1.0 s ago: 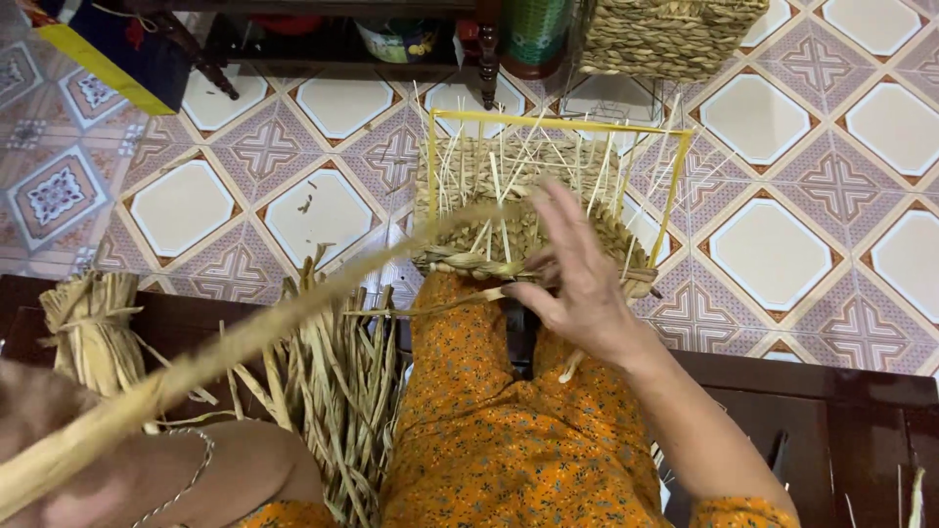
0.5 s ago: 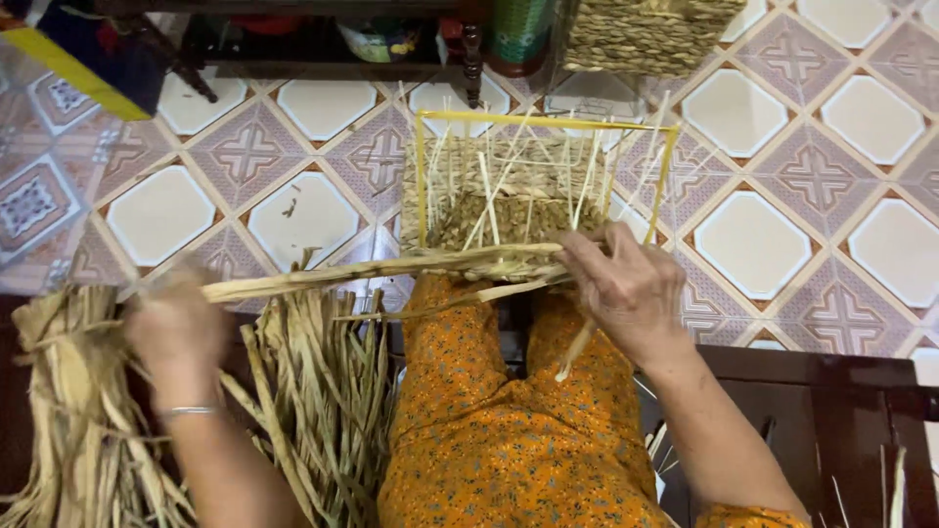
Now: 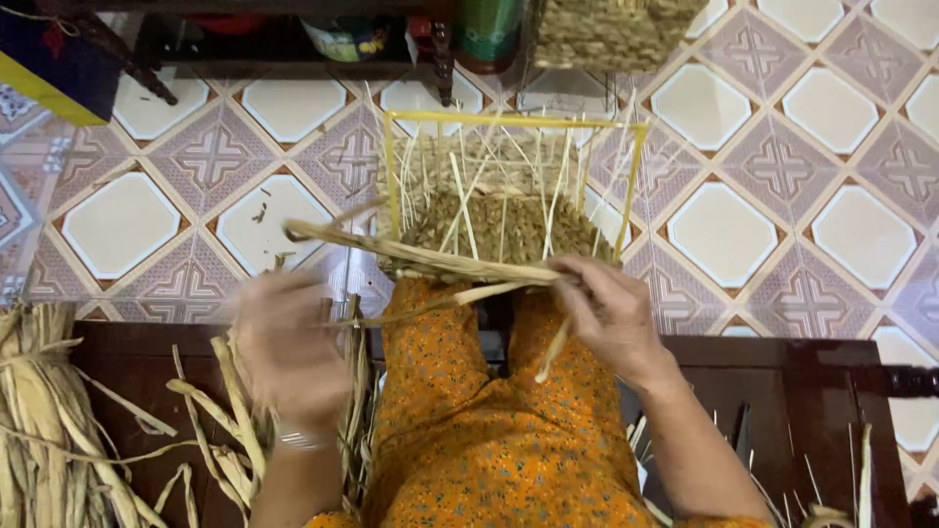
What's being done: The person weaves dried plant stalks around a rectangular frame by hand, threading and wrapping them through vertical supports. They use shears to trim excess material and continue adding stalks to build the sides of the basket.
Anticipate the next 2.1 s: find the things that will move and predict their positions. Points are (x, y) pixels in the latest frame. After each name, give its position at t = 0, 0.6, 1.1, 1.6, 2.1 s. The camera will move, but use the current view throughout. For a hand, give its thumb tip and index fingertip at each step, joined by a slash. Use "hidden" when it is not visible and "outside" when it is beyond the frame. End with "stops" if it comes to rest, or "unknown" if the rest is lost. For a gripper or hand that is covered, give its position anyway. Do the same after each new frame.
long dried plant stalk: (425, 258) (441, 279) (459, 289) (456, 295) (443, 298)
left hand: (341, 332)/(317, 291) (557, 264)/(547, 259) (580, 272)/(582, 267) (572, 316)/(573, 293) (546, 256)/(544, 231)
right hand: (558, 282)/(551, 268) (588, 258)/(588, 246) (599, 287)/(605, 283) (585, 254)/(587, 243) (583, 275)/(580, 261)

